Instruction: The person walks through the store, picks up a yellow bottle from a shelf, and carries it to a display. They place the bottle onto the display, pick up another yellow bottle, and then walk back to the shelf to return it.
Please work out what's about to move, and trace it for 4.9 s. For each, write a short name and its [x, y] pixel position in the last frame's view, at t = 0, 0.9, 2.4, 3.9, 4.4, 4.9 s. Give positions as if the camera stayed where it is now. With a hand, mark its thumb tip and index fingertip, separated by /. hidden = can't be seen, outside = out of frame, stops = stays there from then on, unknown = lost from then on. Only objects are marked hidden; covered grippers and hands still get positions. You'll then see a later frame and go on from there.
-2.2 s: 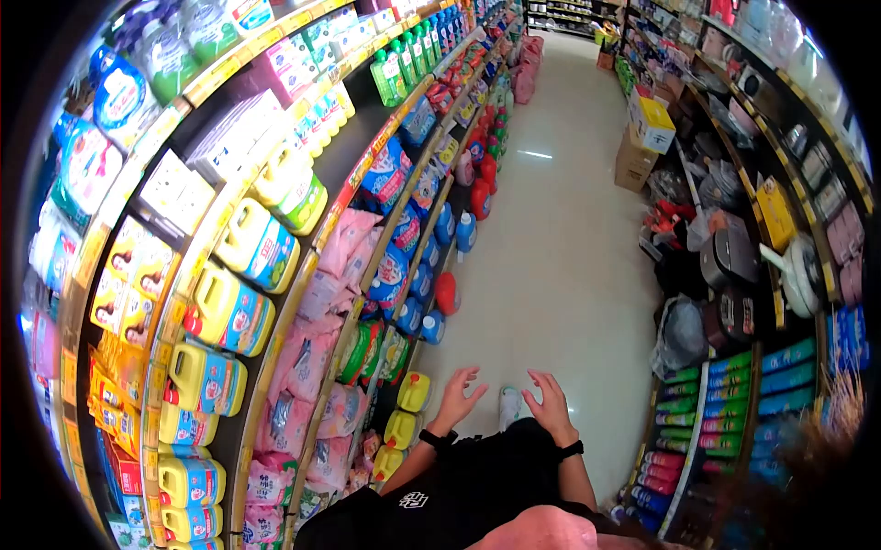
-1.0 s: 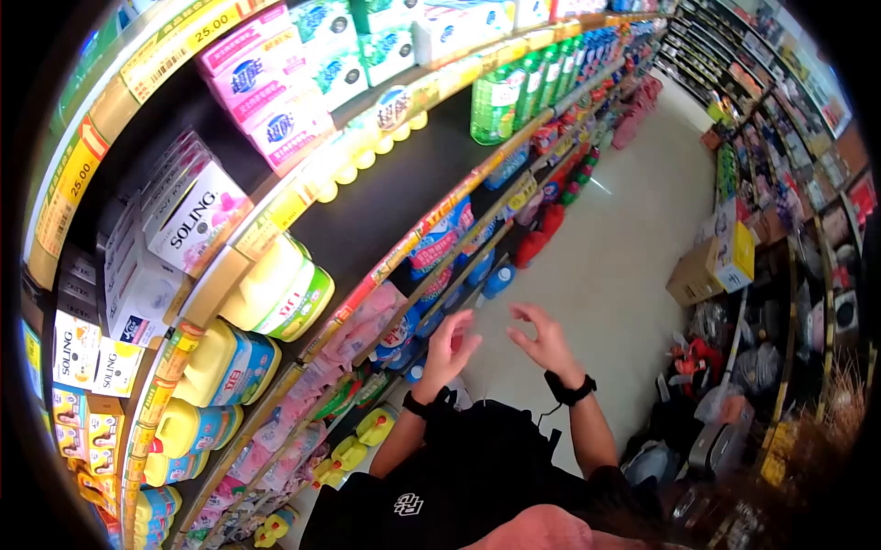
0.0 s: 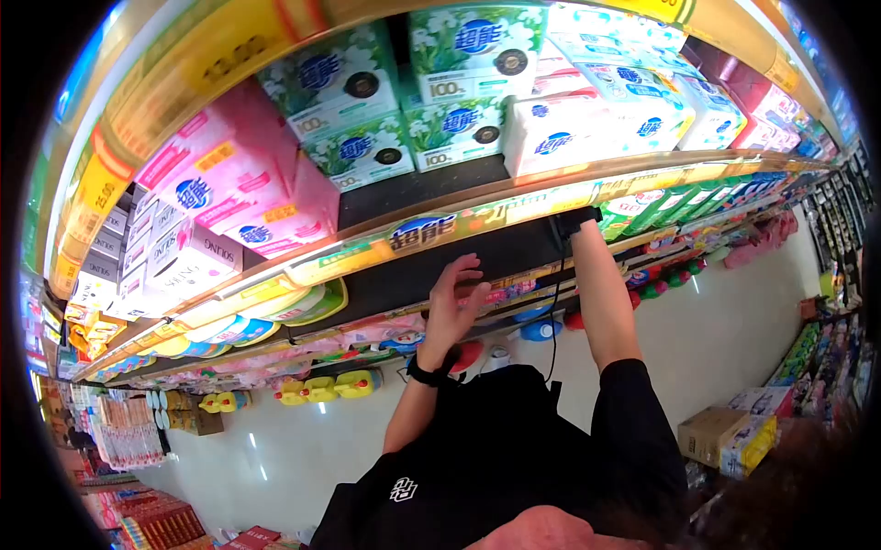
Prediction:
yellow bottle with yellow cap: hidden hidden [332, 520] [206, 512] [177, 509] [168, 515]
left hand: [487, 287]/[474, 257] [507, 269]/[494, 243] [366, 515]/[339, 503] [229, 510]/[222, 506] [196, 507]/[193, 505] [185, 511]/[182, 510]
right hand: [527, 161]/[535, 139] [518, 222]/[524, 202] [354, 527]/[329, 508] [221, 520]/[212, 506] [186, 516]/[180, 506] [175, 519]/[169, 512]

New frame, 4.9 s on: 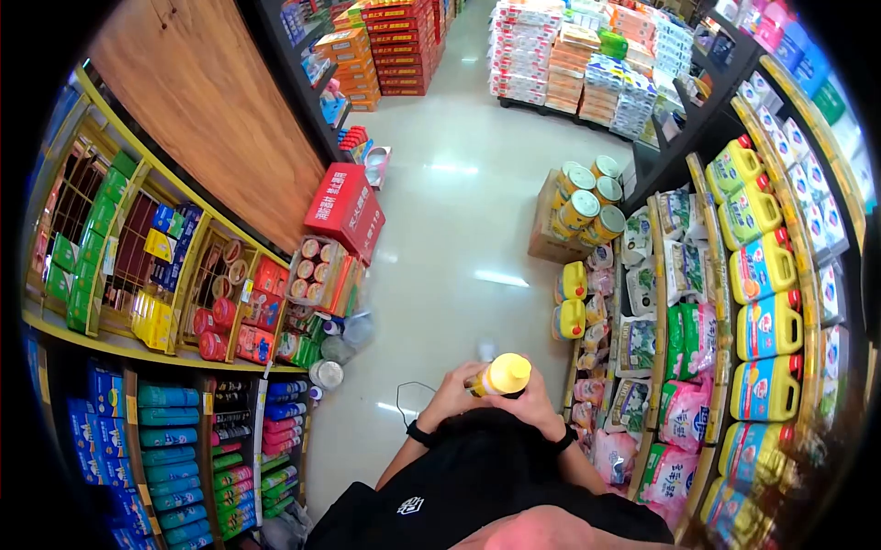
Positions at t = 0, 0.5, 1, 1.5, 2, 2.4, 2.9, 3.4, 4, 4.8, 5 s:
yellow bottle with yellow cap: [501, 377] [481, 257] [476, 186] [456, 132] [430, 89] [430, 73] [431, 47] [420, 40] [395, 23] [380, 17] [379, 15]
left hand: [494, 401]/[491, 366] [479, 278]/[472, 248] [477, 203]/[470, 185] [454, 144]/[452, 134] [427, 95]/[425, 92] [426, 80]/[424, 79] [431, 51]/[429, 51] [420, 43]/[419, 40] [393, 28]/[392, 25] [383, 19]/[380, 20] [383, 17]/[381, 17]
right hand: [486, 398]/[502, 365] [470, 260]/[482, 229] [469, 171]/[479, 154] [444, 117]/[456, 105] [417, 81]/[427, 69] [417, 58]/[426, 54] [423, 33]/[430, 29] [413, 27]/[417, 23] [386, 13]/[390, 11] [376, 7]/[378, 5] [376, 3]/[378, 1]

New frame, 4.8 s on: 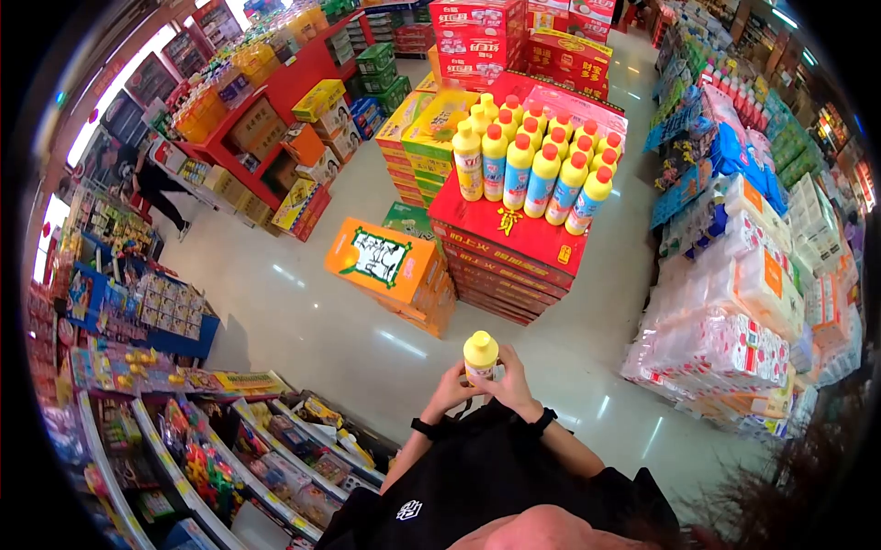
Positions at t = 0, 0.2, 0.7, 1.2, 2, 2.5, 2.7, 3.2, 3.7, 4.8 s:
yellow bottle with yellow cap: [480, 357] [481, 320] [463, 221] [458, 194] [450, 185] stops
left hand: [487, 389]/[479, 361] [490, 352]/[483, 322] [476, 245]/[471, 231] [465, 217]/[463, 206] [462, 212]/[461, 202] [461, 208]/[462, 200] [461, 205]/[463, 196] [463, 214]/[463, 197] [470, 229]/[439, 186] [530, 418]/[531, 413]
right hand: [474, 378]/[483, 352] [475, 333]/[486, 302] [459, 224]/[472, 194] [450, 194]/[470, 169] [446, 185]/[468, 166] [448, 183]/[470, 163] [447, 181]/[471, 162] [447, 185]/[475, 166] [483, 259]/[503, 240] [502, 497]/[512, 496]

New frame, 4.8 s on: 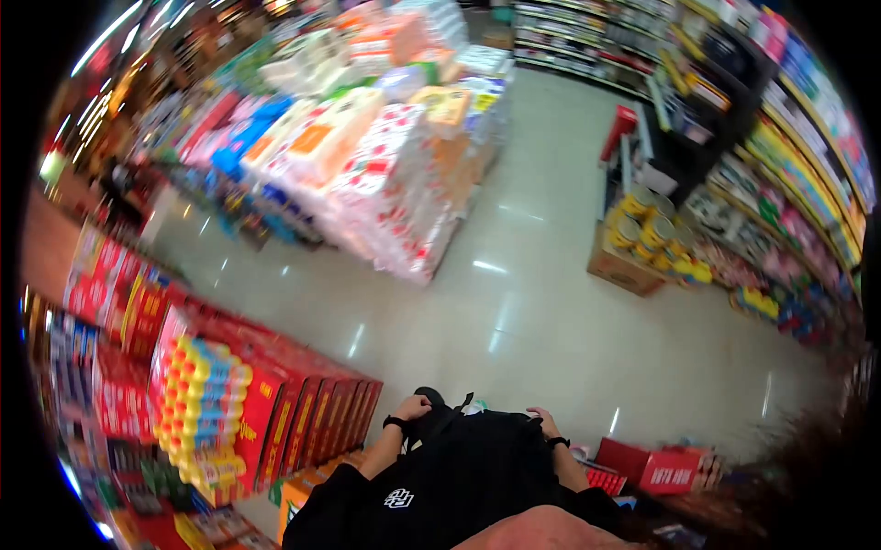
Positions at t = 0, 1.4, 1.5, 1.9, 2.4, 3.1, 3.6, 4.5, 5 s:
left hand: [432, 408]/[430, 405] [708, 295]/[715, 286] [714, 293]/[721, 285] [735, 279]/[739, 272] [772, 280]/[777, 274] [799, 270]/[802, 269] [806, 265]/[808, 267] [828, 302]/[828, 304] [831, 308]/[831, 309]
right hand: [524, 422]/[526, 409] [723, 332]/[731, 330] [730, 323]/[739, 322] [753, 300]/[759, 299] [778, 290]/[787, 291] [805, 288]/[815, 296] [813, 279]/[819, 284] [827, 316]/[829, 317] [831, 316]/[833, 317]

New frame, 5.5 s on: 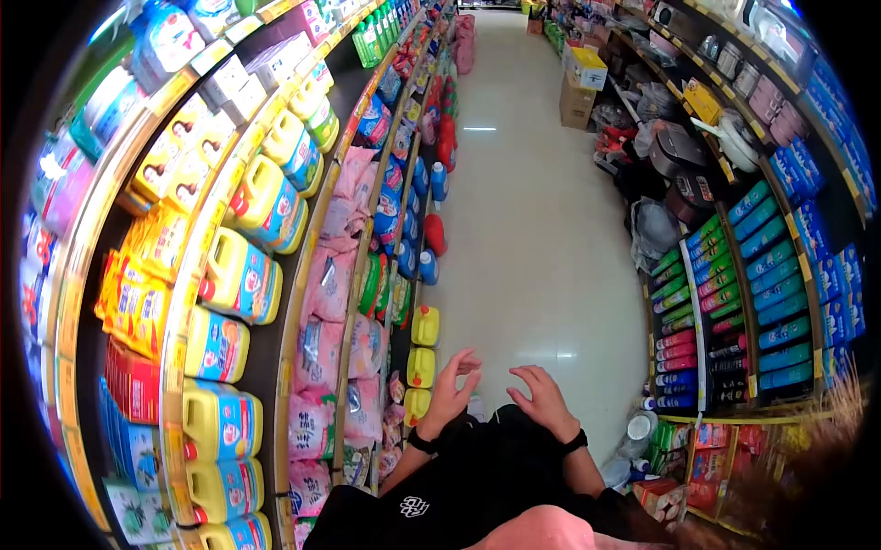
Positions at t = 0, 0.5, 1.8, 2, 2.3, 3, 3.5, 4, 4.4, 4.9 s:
yellow bottle with red cap and blue label: hidden hidden [336, 59] [336, 59] [336, 59] hidden hidden [349, 61] [363, 40] [397, 76]
left hand: [477, 374]/[472, 350] [492, 290]/[487, 272] [487, 131]/[481, 126] [457, 113]/[450, 109] [429, 106]/[420, 103] [369, 63]/[361, 62] [350, 59]/[344, 62] [358, 68]/[342, 68] [376, 62]/[360, 60] [415, 97]/[394, 99]
right hand: [510, 391]/[513, 371] [521, 309]/[522, 290] [501, 136]/[495, 129] [477, 113]/[470, 107] [443, 89]/[430, 79] [342, 67]/[333, 67] [331, 76]/[324, 73] [343, 68]/[337, 66] [365, 49]/[360, 50] [407, 84]/[391, 86]

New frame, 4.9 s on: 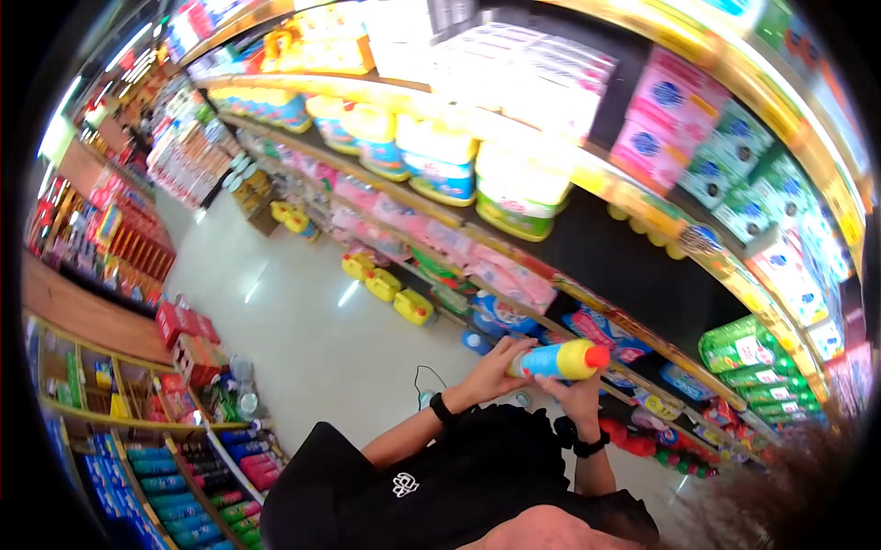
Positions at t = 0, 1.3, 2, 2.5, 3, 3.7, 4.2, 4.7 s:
yellow bottle with red cap and blue label: [557, 362] [282, 338] [222, 280] [208, 260] [182, 236] [172, 218] [165, 209] [161, 205]
left hand: [531, 383]/[535, 344] [307, 363]/[296, 336] [244, 299]/[239, 290] [229, 277]/[223, 271] [198, 250]/[194, 245] [184, 229]/[181, 228] [177, 219]/[174, 219] [171, 213]/[170, 214]
right hand: [540, 375]/[560, 348] [290, 359]/[292, 333] [228, 296]/[226, 278] [211, 271]/[212, 259] [182, 244]/[184, 235] [172, 225]/[175, 219] [166, 213]/[167, 209] [162, 209]/[162, 205]

